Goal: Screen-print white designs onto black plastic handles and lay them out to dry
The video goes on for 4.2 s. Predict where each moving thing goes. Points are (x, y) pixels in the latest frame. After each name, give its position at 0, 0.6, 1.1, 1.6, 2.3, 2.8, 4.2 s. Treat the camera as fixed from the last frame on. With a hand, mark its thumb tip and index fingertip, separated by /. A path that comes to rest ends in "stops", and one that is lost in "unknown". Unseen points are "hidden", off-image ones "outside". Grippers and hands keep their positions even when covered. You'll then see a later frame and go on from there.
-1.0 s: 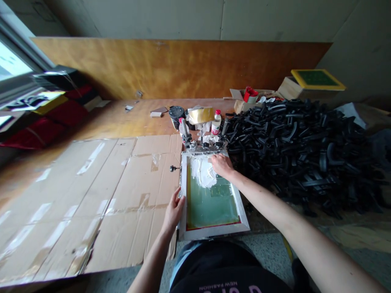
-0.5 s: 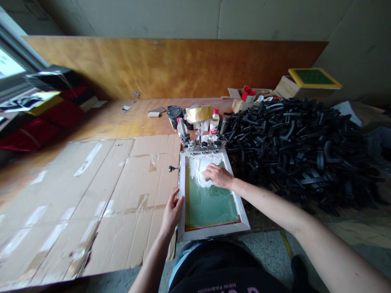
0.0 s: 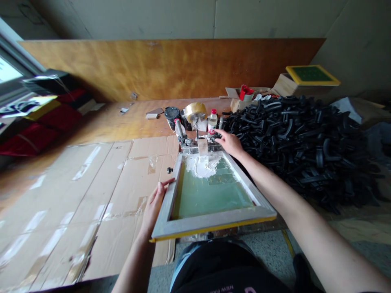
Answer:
screen printing frame with green mesh: (209, 191) (187, 157) (187, 157) (187, 157) (202, 156) (209, 193) (207, 153)
black plastic handle: hidden (191, 185) (171, 199) (150, 214) (148, 215) stops
black plastic handle: hidden hidden hidden (244, 177) (204, 179) hidden (209, 177)
left hand: (165, 183)/(173, 179) (197, 190)/(203, 193) unknown
right hand: (217, 142)/(215, 133) (200, 191)/(203, 188) (279, 186)/(274, 183) (248, 175)/(248, 173) (198, 189)/(195, 176) (219, 154)/(218, 142) (225, 160)/(224, 157)

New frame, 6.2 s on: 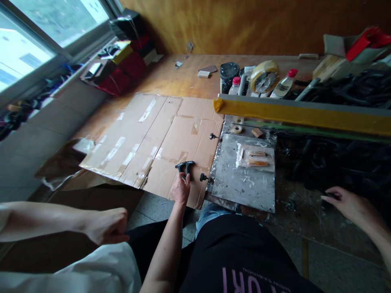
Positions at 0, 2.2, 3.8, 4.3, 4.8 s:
black plastic handle: (188, 168) (226, 179) hidden (227, 179) (227, 179)
clear bottle with red cap: (234, 88) (234, 88) hidden hidden (231, 169)
white wiping cloth: hidden (315, 163) hidden (299, 184) (293, 177)
left hand: (188, 175)/(184, 176) (225, 187)/(221, 184) unknown
right hand: (319, 195)/(323, 194) (317, 153)/(316, 152) (317, 168)/(316, 162) (307, 173)/(299, 170) (299, 172)/(291, 168)

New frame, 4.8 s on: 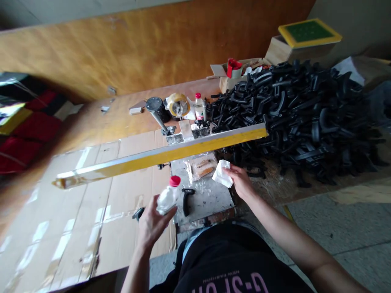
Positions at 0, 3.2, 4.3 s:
clear bottle with red cap: (168, 196) (160, 132) (160, 130)
white wiping cloth: (222, 173) (212, 181) (194, 190)
left hand: (173, 206)/(164, 199) (160, 163)/(161, 165) (187, 204)/(185, 204)
right hand: (222, 169)/(221, 166) (210, 181)/(209, 181) (195, 196)/(189, 194)

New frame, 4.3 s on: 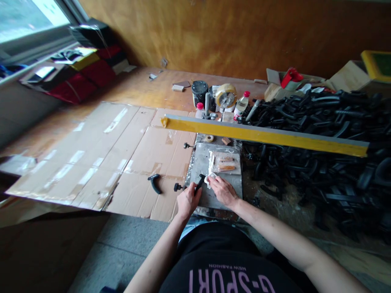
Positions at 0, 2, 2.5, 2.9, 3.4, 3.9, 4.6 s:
left hand: (199, 189)/(197, 188) (191, 182)/(190, 185) (150, 173)/(132, 170) (161, 184)/(158, 184) (198, 170)/(195, 175) (204, 190)/(196, 194) (237, 188)/(229, 195)
right hand: (210, 185)/(205, 181) (247, 127)/(246, 126) (291, 158)/(282, 164) (234, 189)/(232, 184) (200, 187)/(202, 195) (265, 204)/(260, 204) (276, 193)/(272, 185)

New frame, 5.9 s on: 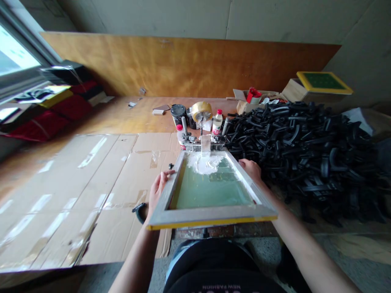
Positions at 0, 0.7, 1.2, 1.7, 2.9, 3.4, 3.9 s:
screen printing frame with green mesh: (209, 186) (206, 193) (206, 192) (208, 178) (206, 155) stops
small wooden squeegee: (206, 144) (207, 163) (204, 175) (209, 141) stops
left hand: (165, 174)/(174, 174) (180, 192)/(179, 186) (180, 191)/(179, 186) (163, 168)/(174, 168) unknown
right hand: (237, 161)/(235, 161) (209, 165)/(207, 165) (211, 177)/(207, 179) (223, 140)/(223, 131) (253, 189)/(250, 185) (210, 179)/(206, 177) (207, 177)/(207, 165)

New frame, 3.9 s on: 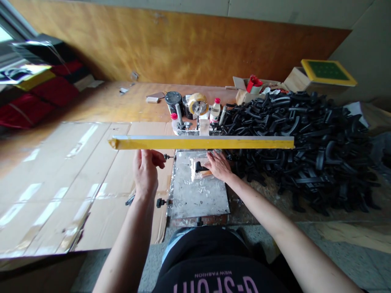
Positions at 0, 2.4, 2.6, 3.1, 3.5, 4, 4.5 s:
screen printing frame with green mesh: (202, 142) (202, 183) (202, 182) (201, 182) (202, 182) (203, 172) (197, 146)
small wooden squeegee: (204, 127) (204, 127) (203, 141) (197, 166) (198, 169) (201, 131) (201, 131)
left hand: (143, 144)/(155, 154) (167, 174)/(167, 170) (175, 182)/(169, 173) (176, 183)/(173, 176) (175, 183)/(173, 177) (156, 159)/(166, 158) (190, 176)/(194, 176)
right hand: (202, 168)/(203, 156) (237, 146)/(238, 136) (208, 146)/(206, 134) (204, 167)/(202, 167) (204, 170)/(202, 172) (221, 129)/(221, 121) (208, 171)/(206, 172)

